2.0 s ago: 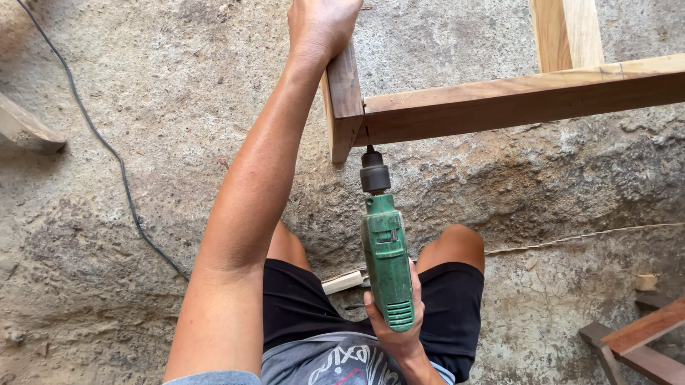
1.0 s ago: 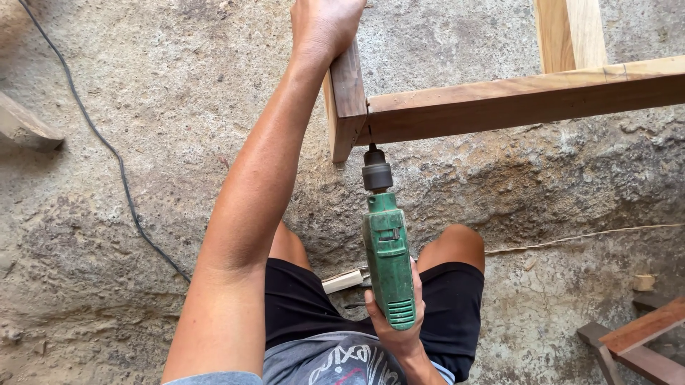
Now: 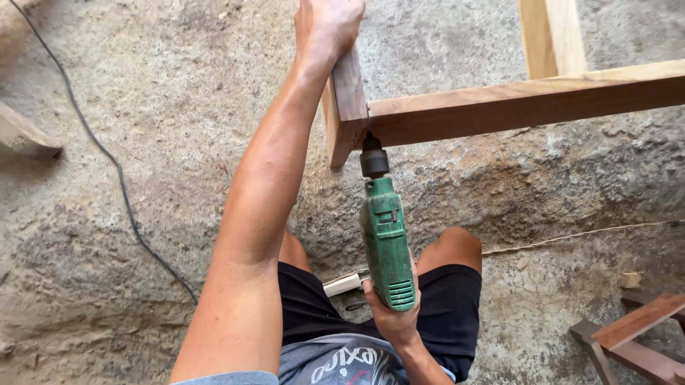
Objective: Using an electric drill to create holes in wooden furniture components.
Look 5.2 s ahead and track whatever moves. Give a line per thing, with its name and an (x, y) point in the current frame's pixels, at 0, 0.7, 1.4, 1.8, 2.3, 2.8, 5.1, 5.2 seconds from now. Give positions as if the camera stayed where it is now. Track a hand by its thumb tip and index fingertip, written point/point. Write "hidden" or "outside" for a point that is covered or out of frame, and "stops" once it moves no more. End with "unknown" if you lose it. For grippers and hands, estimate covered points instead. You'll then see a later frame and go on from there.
green electric drill: (386, 235) (385, 238) (449, 247) (536, 264) (555, 264) (524, 225) (555, 179) (550, 194)
left hand: outside/(344, 6) (349, 7)/outside outside outside outside outside unknown
right hand: (367, 282)/(404, 248) (373, 288)/(408, 254) (418, 291)/(428, 278) (508, 315)/(525, 288) (567, 324)/(566, 296) (535, 273)/(532, 250) (579, 233)/(563, 214) (578, 245)/(563, 225)

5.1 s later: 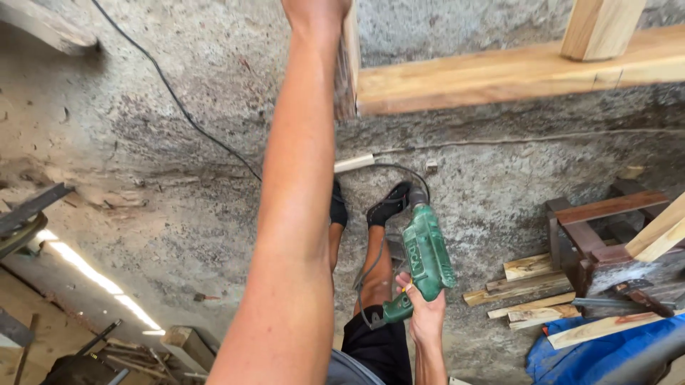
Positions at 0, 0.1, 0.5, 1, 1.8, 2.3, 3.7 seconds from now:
green electric drill: (426, 251) (421, 257) (400, 234) (411, 222) (403, 222) (404, 222) (402, 237)
right hand: (409, 286)/(419, 270) (408, 290)/(418, 274) (399, 269)/(412, 246) (416, 256)/(435, 225) (409, 257)/(430, 225) (411, 261)/(433, 229) (409, 273)/(425, 236)

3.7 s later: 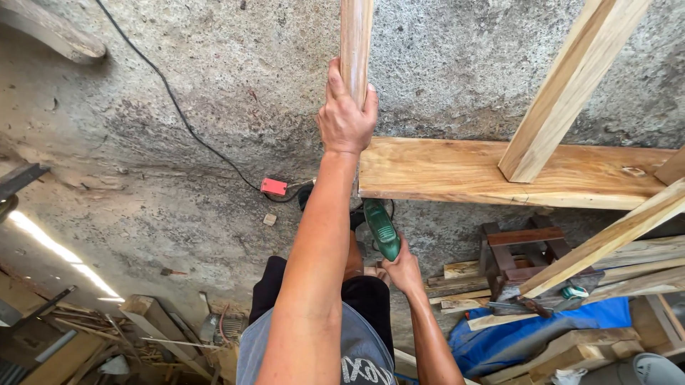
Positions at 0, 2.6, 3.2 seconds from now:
green electric drill: (382, 229) (428, 221) (385, 206)
right hand: (387, 258)/(401, 229) (392, 238)/(417, 227) (366, 224)/(401, 213)

